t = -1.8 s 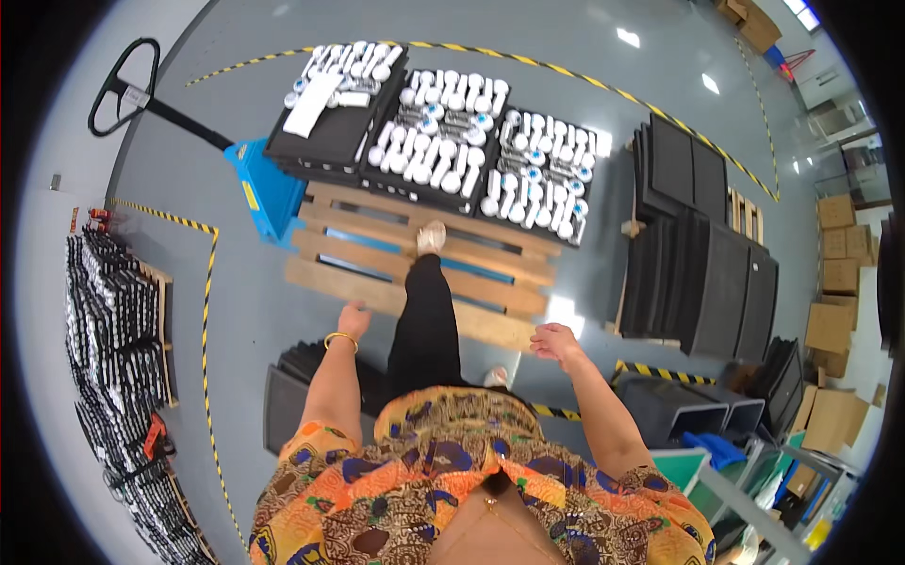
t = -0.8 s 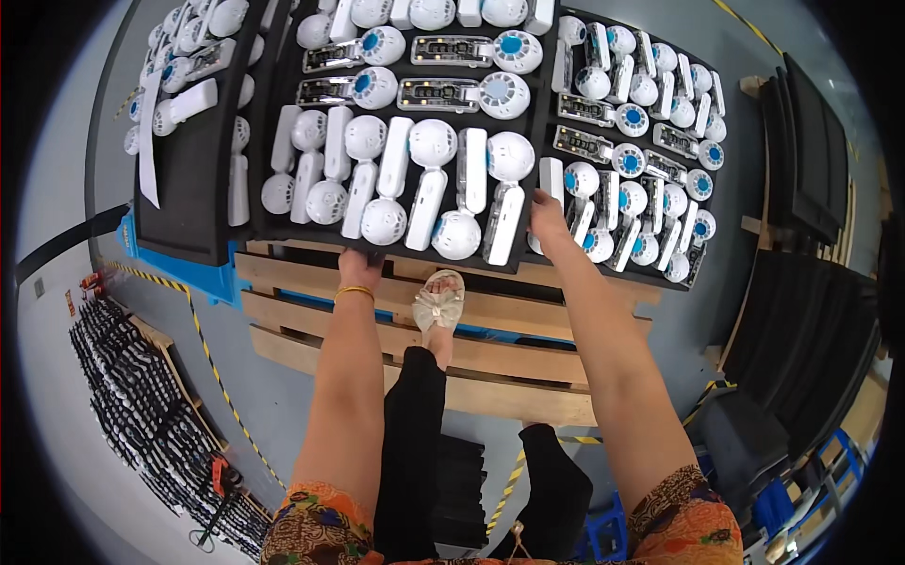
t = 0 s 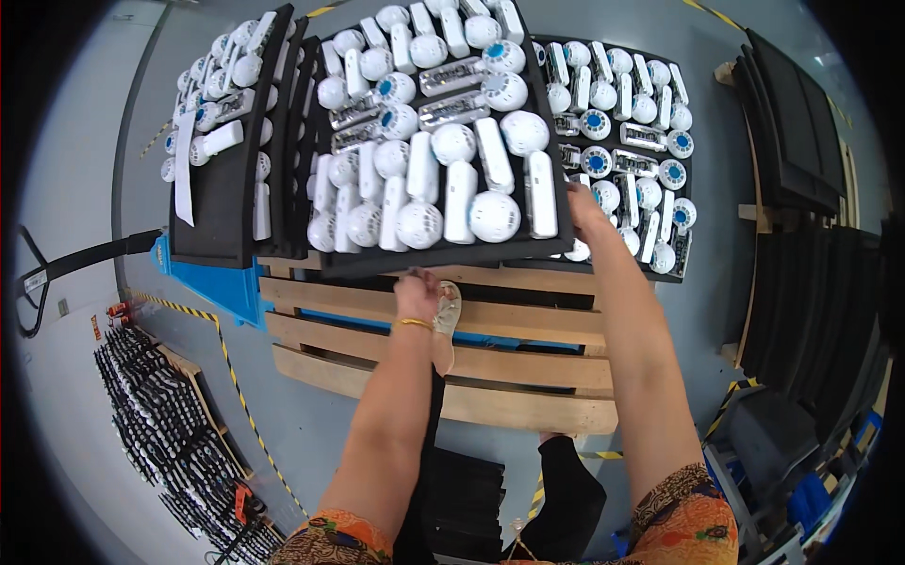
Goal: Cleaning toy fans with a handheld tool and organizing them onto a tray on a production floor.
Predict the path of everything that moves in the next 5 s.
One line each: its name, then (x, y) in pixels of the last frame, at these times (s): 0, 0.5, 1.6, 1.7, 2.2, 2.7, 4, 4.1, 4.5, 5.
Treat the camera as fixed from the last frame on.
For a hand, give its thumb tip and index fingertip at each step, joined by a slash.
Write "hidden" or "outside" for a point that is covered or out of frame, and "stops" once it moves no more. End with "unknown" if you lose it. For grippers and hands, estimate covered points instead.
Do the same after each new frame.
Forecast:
black foam trays of white fans: (436, 134) (483, 164) (466, 168) (478, 178) (476, 200) (460, 207) (637, 206) (667, 230) (687, 255) (716, 252)
left hand: (418, 272)/(418, 266) (501, 329)/(509, 330) (336, 213)/(348, 215) (351, 224)/(361, 228) (355, 269)/(368, 266) (333, 291)/(351, 284) (468, 208)/(484, 214) (509, 224)/(523, 232) (576, 246)/(587, 245) (619, 281)/(612, 268)
right hand: (551, 188)/(544, 189) (616, 238)/(608, 233) (619, 121)/(586, 137) (625, 135)/(592, 148) (601, 209)/(596, 201) (564, 228)/(559, 222) (706, 261)/(697, 258) (734, 298)/(726, 294) (765, 317)/(758, 315) (794, 285)/(786, 283)

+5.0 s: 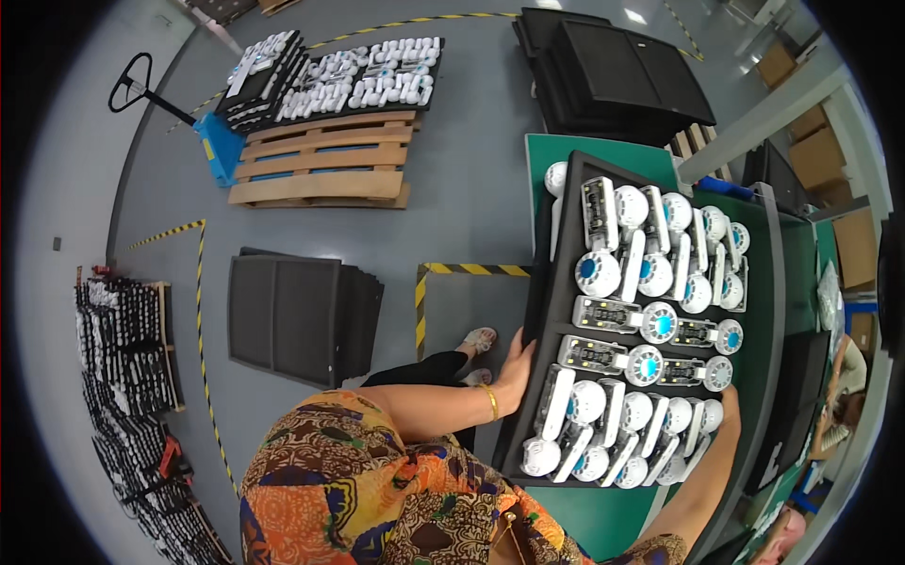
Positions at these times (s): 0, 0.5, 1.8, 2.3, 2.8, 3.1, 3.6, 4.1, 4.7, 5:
black foam trays of white fans: (639, 332) (656, 329) hidden (731, 468) stops
black foam tray of white fans: (396, 73) (396, 73) (396, 73) (396, 73) (396, 73) (396, 73) (396, 73) (396, 73) (546, 154) (547, 183)
white handheld toy fan: hidden hidden hidden (465, 146) (465, 146) (465, 146) (476, 113) (542, 107) (567, 109) (567, 109)
left hand: (534, 344)/(530, 331) (564, 345)/(544, 342) (485, 335)/(483, 331) (554, 312)/(548, 310) (616, 289)/(608, 294) (681, 246)/(677, 252) (665, 221)/(673, 239) (652, 219)/(652, 217) (647, 290)/(639, 311) (584, 295)/(580, 315)
right hand: (720, 379)/(711, 377) (738, 371)/(745, 363) (564, 124)/(555, 120) (543, 162)/(533, 163) (540, 164)/(536, 169) (523, 159)/(513, 168) (475, 122)/(462, 137) (570, 120)/(546, 128) (524, 43)/(516, 43) (548, 68)/(554, 72)

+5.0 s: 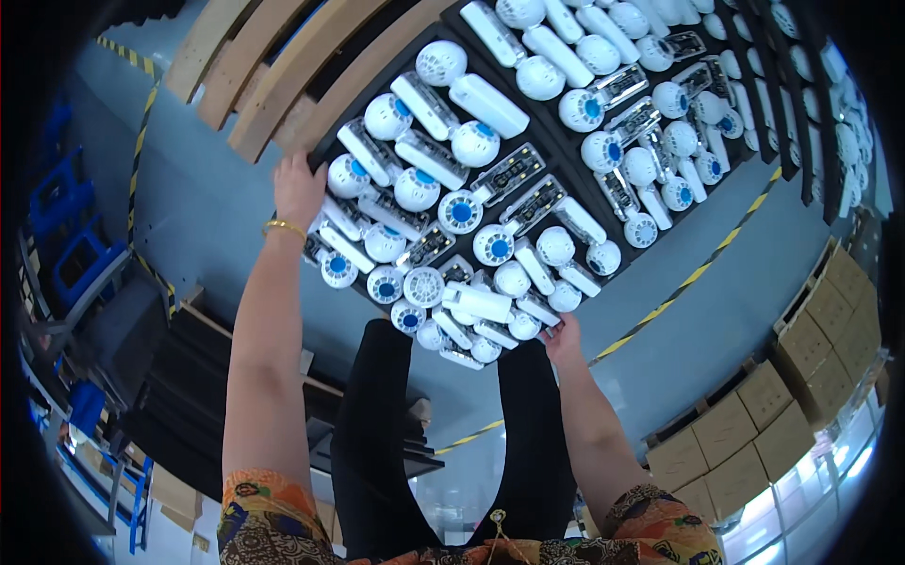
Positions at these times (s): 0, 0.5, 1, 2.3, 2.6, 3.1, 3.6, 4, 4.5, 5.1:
black foam tray of white fans: (455, 205) (458, 204) (457, 197) (230, 107) (204, 120) (260, 75) (306, 60) stops
white handheld toy fan: (455, 297) (455, 297) (455, 297) (455, 297) (455, 297) (455, 297) (455, 297) (285, 58) hidden hidden
left hand: (319, 166)/(305, 152) (333, 175)/(322, 161) (343, 204)/(334, 197) (201, 257)/(202, 246) (203, 282)/(201, 269) (232, 284)/(230, 280) (263, 143)/(227, 146) (320, 136)/(260, 131) unknown
right hand: (561, 308)/(554, 309) (553, 298)/(558, 294) (569, 257)/(576, 250) outside outside outside outside outside outside unknown

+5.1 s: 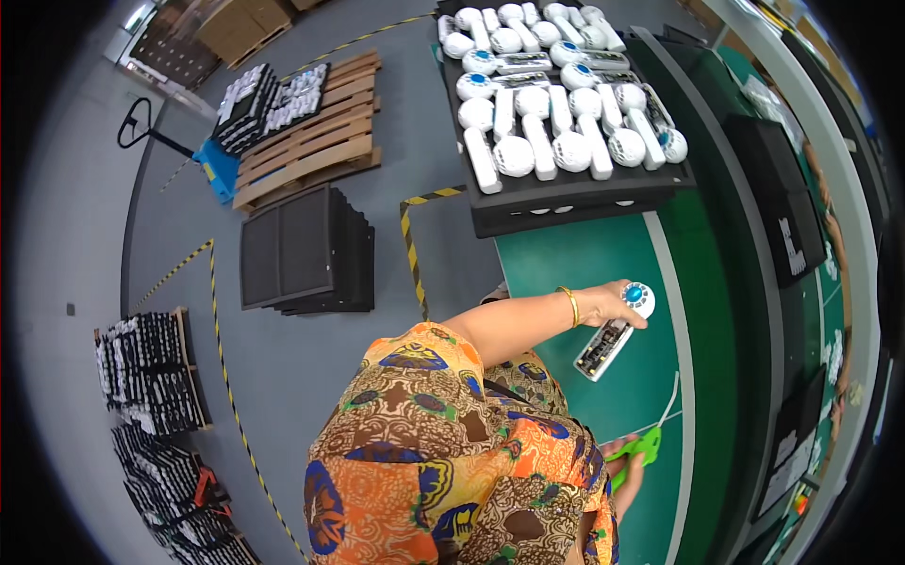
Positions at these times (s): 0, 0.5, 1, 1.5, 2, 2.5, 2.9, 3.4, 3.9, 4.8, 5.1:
green air blow gun: (643, 446) (631, 391) (639, 382) (630, 386) (600, 389) (665, 401) (624, 411) (601, 406) (628, 384) (654, 388) (652, 389)
white handheld toy fan: (617, 331) (630, 308) (638, 313) (644, 316) (633, 315) (716, 316) (756, 443) stops
white handheld toy fan: (479, 144) (479, 144) (479, 144) (479, 144) (479, 144) (479, 144) (479, 144) (485, 131) (609, 196) (634, 303) (640, 306)
left hand: (649, 315)/(644, 299) (623, 317)/(639, 281) (617, 318)/(637, 283) (621, 318)/(642, 284) (620, 315)/(633, 276) (692, 320)/(699, 286) (726, 304)/(743, 280) (483, 121)/(462, 96) (596, 187)/(601, 178) (632, 298)/(636, 287) (639, 302)/(642, 294)
right hand: (640, 452)/(630, 433) (603, 394)/(603, 392) (603, 387)/(607, 387) (604, 390)/(607, 390) (574, 401)/(580, 392) (636, 400)/(629, 399) (602, 413)/(598, 407) (576, 407)/(577, 400) (595, 389)/(594, 381) (617, 384)/(618, 384) (614, 391)/(613, 390)

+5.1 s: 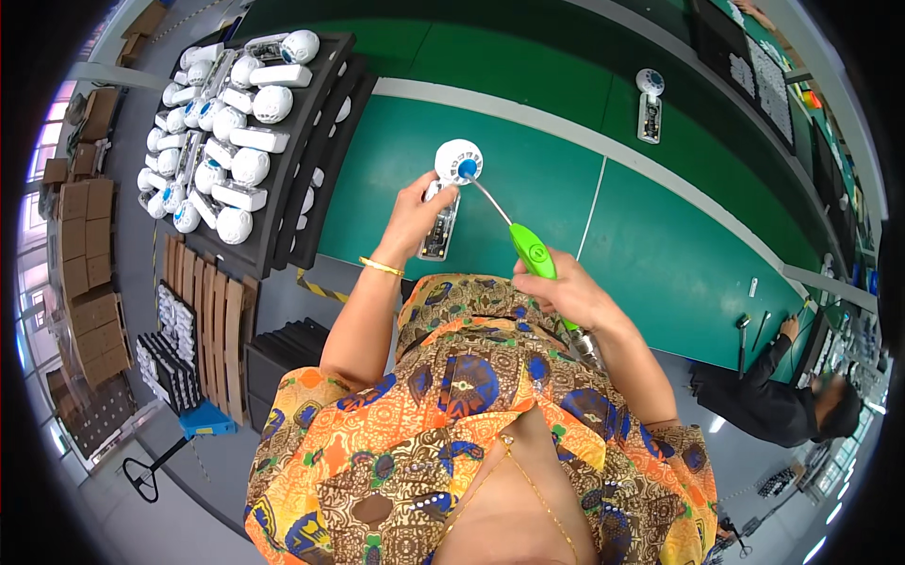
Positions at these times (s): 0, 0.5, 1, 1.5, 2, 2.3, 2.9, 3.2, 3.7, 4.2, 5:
green air blow gun: (532, 251) (513, 274) (521, 233) (538, 278) (535, 293) (521, 279) (483, 282) (470, 271) (459, 274) (480, 267) (529, 239)
white handheld toy fan: (447, 198) (447, 195) (466, 140) (512, 63) stops
white handheld toy fan: (221, 218) (221, 218) (221, 218) (221, 218) (209, 228) (201, 247) (393, 227) (396, 224) (399, 225) (400, 223) (431, 138)
left hand: (452, 189)/(451, 177) (454, 186)/(457, 177) (473, 140)/(476, 135) (478, 64)/(467, 42) (242, 221)/(220, 217) (207, 250)/(192, 245) (381, 212)/(383, 199) (383, 210)/(389, 201) (383, 198)/(391, 197) (389, 197)/(393, 195) (446, 115)/(432, 110)
right hand: (512, 288)/(518, 280) (505, 306)/(511, 298) (510, 261)/(512, 261) (524, 300)/(516, 289) (523, 312)/(518, 300) (509, 302)/(513, 282) (470, 310)/(479, 300) (457, 294)/(469, 293) (446, 294)/(460, 293) (468, 291)/(487, 295) (511, 258)/(527, 272)

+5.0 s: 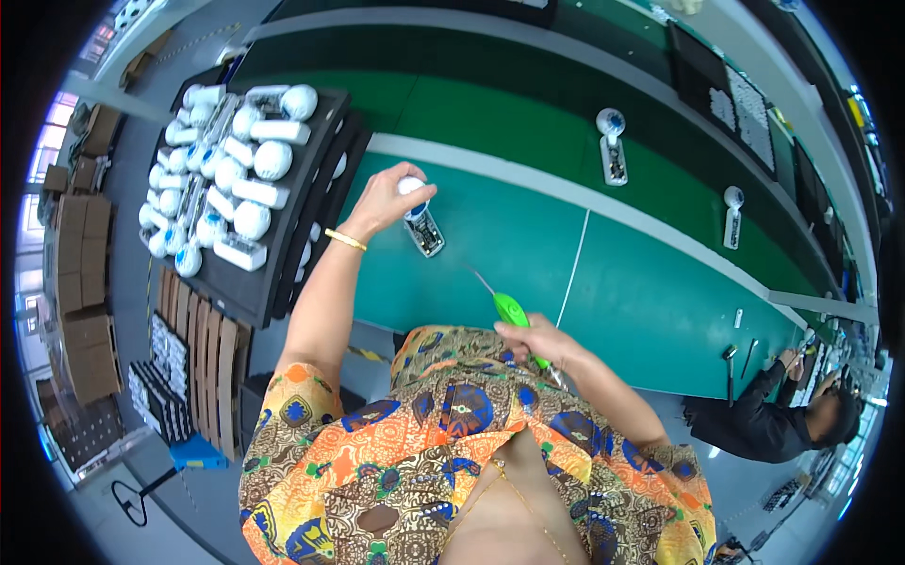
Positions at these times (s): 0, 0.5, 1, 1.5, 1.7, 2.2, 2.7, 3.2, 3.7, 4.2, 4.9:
green air blow gun: (511, 312) (517, 327) (506, 353) (452, 378) (433, 377) (423, 371) (425, 368) (424, 389) (424, 391) (501, 322) (518, 355)
white handheld toy fan: (419, 219) (475, 97) (488, 150) stops
white handheld toy fan: (229, 243) (229, 243) (236, 265) (300, 339) (345, 343) (369, 349) (369, 355) (361, 354) (364, 353) (416, 204) (457, 129)
left hand: (434, 192)/(422, 184) (487, 100)/(466, 79) (236, 256)/(211, 258) (300, 334)/(297, 317) (355, 341)/(349, 328) (379, 356)/(369, 340) (379, 357)/(370, 342) (352, 334)/(367, 337) (354, 331)/(370, 331) (429, 217)/(420, 200) (263, 208)/(244, 189)
right hand: (493, 331)/(508, 342) (500, 346)/(504, 352) (492, 371)/(492, 367) (443, 403)/(450, 385) (424, 404)/(434, 388) (416, 395)/(427, 382) (417, 391)/(429, 381) (424, 410)/(432, 388) (429, 415)/(444, 400) (481, 348)/(485, 344) (503, 369)/(504, 359)

